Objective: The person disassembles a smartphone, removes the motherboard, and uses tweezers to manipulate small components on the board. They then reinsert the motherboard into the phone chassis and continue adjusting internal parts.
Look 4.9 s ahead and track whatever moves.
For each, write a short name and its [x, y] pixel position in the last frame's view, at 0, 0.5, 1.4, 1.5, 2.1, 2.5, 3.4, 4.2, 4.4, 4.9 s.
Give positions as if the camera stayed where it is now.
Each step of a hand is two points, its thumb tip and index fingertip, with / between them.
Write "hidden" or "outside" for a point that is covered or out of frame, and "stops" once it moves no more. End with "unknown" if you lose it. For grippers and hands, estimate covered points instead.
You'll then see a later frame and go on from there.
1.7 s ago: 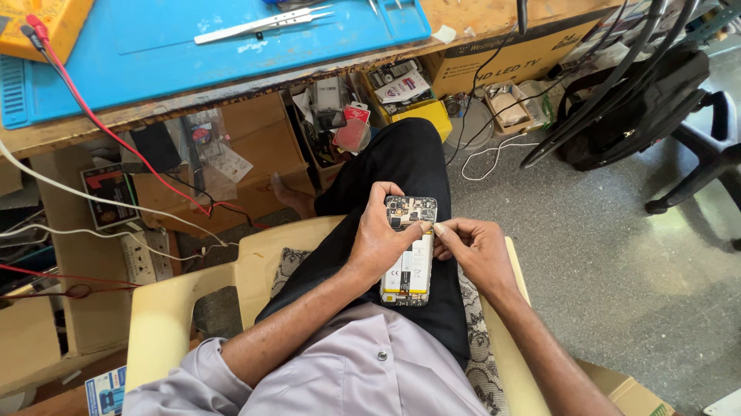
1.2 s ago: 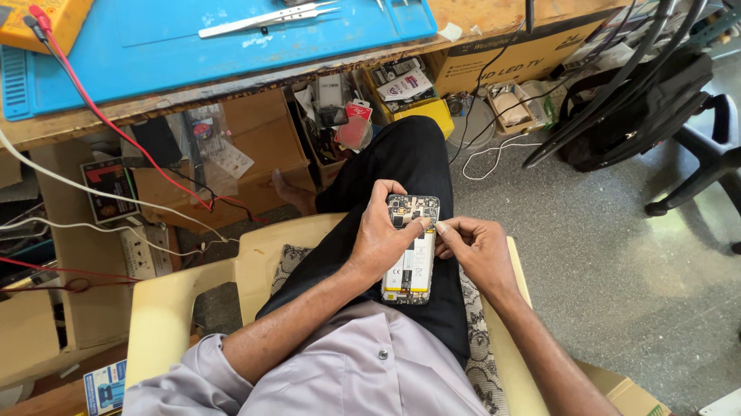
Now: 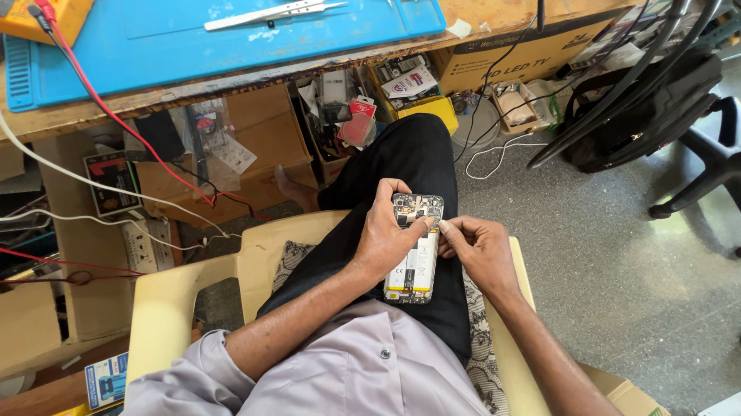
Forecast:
opened smartphone with exposed battery and motherboard: [413, 248] [414, 249] [414, 249] [414, 249] [414, 249] [413, 249] [415, 251] [406, 223] [406, 212] [404, 211]
silver tweezers: [274, 14] [274, 14] [274, 14] [274, 14] [274, 14] [274, 14] [274, 14] [274, 14] [274, 14] outside
left hand: [430, 220]/[407, 194] [430, 220]/[406, 194] [432, 223]/[406, 193] [433, 223]/[407, 193] [431, 223]/[406, 193] [431, 223]/[405, 194] [432, 225]/[407, 196] [417, 200]/[392, 174] [413, 188]/[391, 167] [410, 190]/[389, 170]
right hand: [443, 225]/[437, 232] [442, 226]/[437, 232] [444, 226]/[437, 230] [444, 227]/[438, 230] [444, 227]/[436, 230] [444, 227]/[437, 231] [446, 229]/[439, 227] [384, 22]/outside [331, 25]/[297, 6] [333, 9]/outside

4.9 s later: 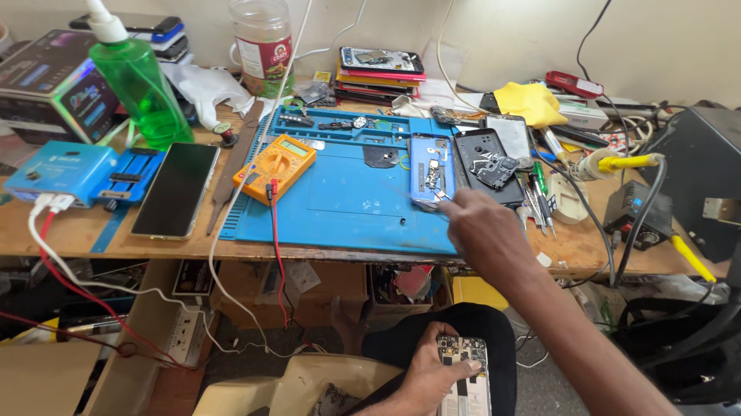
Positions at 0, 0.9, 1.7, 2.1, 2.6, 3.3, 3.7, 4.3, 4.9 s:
opened smartphone with exposed battery and motherboard: [464, 384] [467, 412] [467, 409] [467, 415] outside outside outside outside outside
silver tweezers: [433, 203] [448, 228] stops
left hand: [474, 365]/[457, 337] [456, 378]/[467, 351] [439, 338]/[470, 348] [438, 338]/[474, 349] [438, 341]/[476, 351] [468, 388]/[477, 352] [477, 405]/[491, 362] outside/[506, 374] outside/[496, 370]
right hand: [456, 220]/[442, 205] [480, 238]/[471, 227] [485, 360]/[478, 340] [479, 379]/[479, 364] [484, 380]/[485, 367] [477, 382]/[481, 363] [495, 390]/[499, 368] [517, 401]/[515, 381] [502, 413]/[503, 386]

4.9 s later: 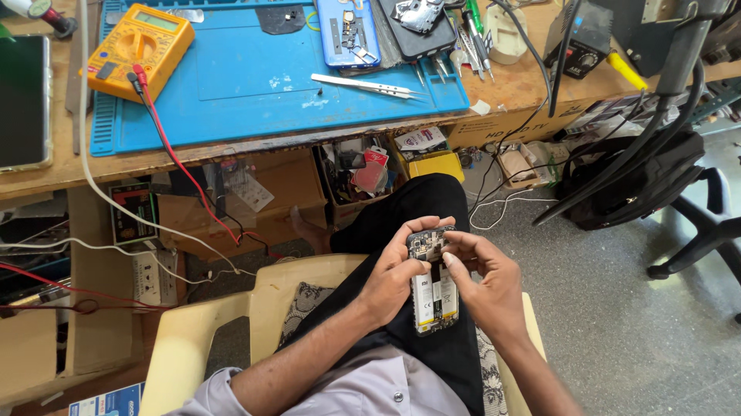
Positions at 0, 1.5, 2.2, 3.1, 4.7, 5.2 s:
opened smartphone with exposed battery and motherboard: [433, 282] [446, 299] [428, 278] [431, 274] [399, 261] [415, 266]
left hand: [424, 271]/[438, 223] [434, 255]/[448, 247] [426, 241]/[430, 222] [428, 248]/[432, 222] [404, 220]/[403, 196] [400, 196]/[394, 174]
right hand: [448, 259]/[447, 236] [457, 289]/[460, 264] [431, 267]/[432, 242] [439, 258]/[432, 237] [233, 116]/[227, 110] [331, 135]/[331, 135]

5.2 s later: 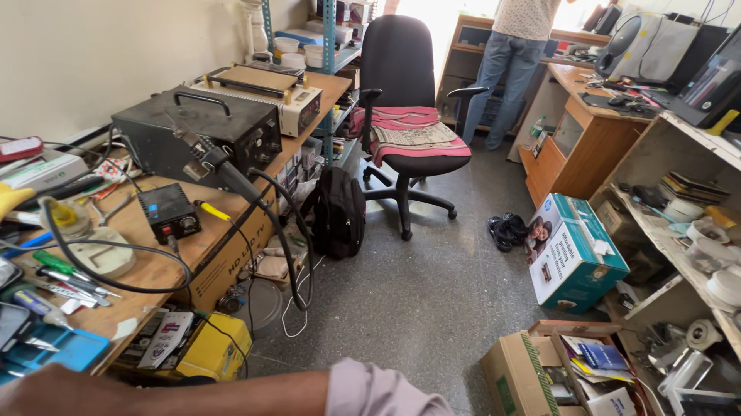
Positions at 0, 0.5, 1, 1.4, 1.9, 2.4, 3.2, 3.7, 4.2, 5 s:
tiny black phone component: hidden hidden [264, 370] [236, 410] hidden hidden hidden hidden hidden hidden
left hand: [185, 377]/[165, 361] outside/[188, 396] [268, 385]/[265, 362] [252, 410]/[247, 387] [251, 409]/[247, 387] [251, 408]/[247, 386] [253, 413]/[246, 386] outside/[244, 387] [246, 411]/[246, 386] [250, 407]/[246, 388]
right hand: outside [225, 369]/[209, 371] [281, 366]/[272, 360] [253, 403]/[237, 398] [255, 400]/[236, 394] [242, 411]/[233, 403] outside/[227, 408] [245, 411]/[234, 401] [262, 396]/[241, 394] [258, 394]/[239, 393]

